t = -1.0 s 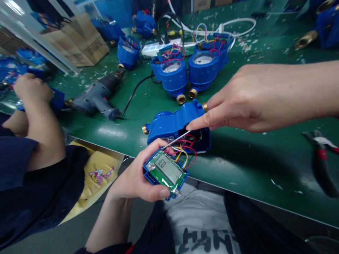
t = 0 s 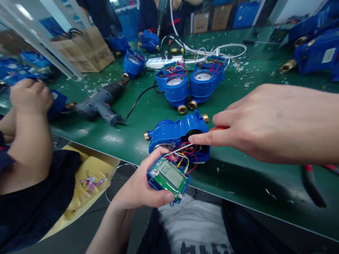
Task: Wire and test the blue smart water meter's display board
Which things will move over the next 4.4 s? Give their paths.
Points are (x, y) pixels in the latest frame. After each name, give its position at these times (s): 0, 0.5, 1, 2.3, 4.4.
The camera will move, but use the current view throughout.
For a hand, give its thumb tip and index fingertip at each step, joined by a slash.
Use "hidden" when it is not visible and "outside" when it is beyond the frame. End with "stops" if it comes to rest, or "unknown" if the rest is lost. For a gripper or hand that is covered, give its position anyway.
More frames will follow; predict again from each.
green LCD display board in blue holder: (169, 178) (166, 182) (167, 180) (166, 177) (175, 166)
orange-handled screwdriver: (204, 136) (194, 135) (192, 133) (197, 96) (242, 131)
left hand: (174, 203)/(173, 159) (166, 212)/(176, 164) (165, 210)/(176, 162) (162, 210)/(172, 159) (193, 179)/(181, 158)
right hand: (223, 137)/(193, 140) (208, 136)/(190, 133) (208, 134)/(190, 130) (215, 110)/(197, 109) unknown

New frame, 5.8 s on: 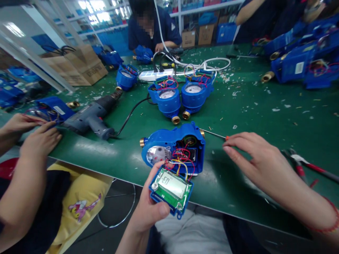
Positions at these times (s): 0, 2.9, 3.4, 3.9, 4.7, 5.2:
green LCD display board in blue holder: (171, 189) (186, 171) (186, 172) (192, 173) (210, 160) (210, 160)
orange-handled screwdriver: (226, 138) hidden (222, 215) (238, 192) (260, 161) (260, 161)
left hand: (166, 209)/(168, 163) (197, 186)/(173, 157) (197, 185)/(175, 159) (204, 190)/(180, 159) (203, 179)/(189, 153) (208, 187)/(190, 156)

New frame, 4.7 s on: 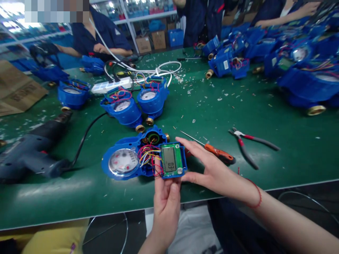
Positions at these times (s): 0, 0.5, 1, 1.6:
gray heat gun: (31, 150) (31, 150) (31, 150) (28, 158)
left hand: (172, 180)/(155, 160) (177, 186)/(158, 161) outside/(24, 169) outside
right hand: (180, 178)/(176, 140) (182, 175)/(175, 139) (132, 154)/(113, 142) (46, 181)/(51, 157)

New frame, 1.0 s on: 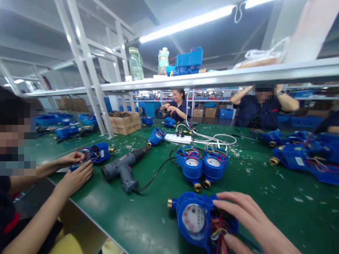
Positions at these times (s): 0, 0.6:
left hand: (136, 193)/(155, 185) (66, 167)/(89, 169)
right hand: (216, 217)/(203, 197) (121, 190)/(131, 172)

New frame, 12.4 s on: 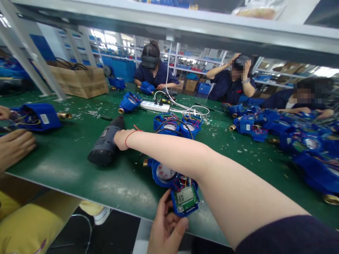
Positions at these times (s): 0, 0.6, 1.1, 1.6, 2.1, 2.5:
green LCD display board in blue holder: (185, 199) (187, 199) (186, 198) (197, 192) stops
gray heat gun: hidden (108, 140) (114, 140) (123, 140) stops
left hand: (184, 212)/(168, 190) (191, 212)/(170, 193) (194, 210)/(171, 193) (195, 202)/(187, 193) (189, 196)/(198, 197) (187, 195)/(197, 195)

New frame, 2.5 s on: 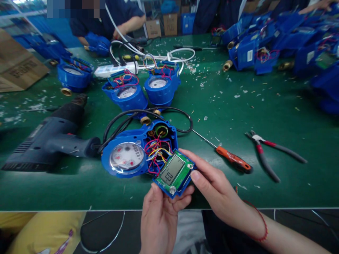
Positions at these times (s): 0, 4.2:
left hand: (160, 182)/(175, 175) (176, 186)/(155, 170)

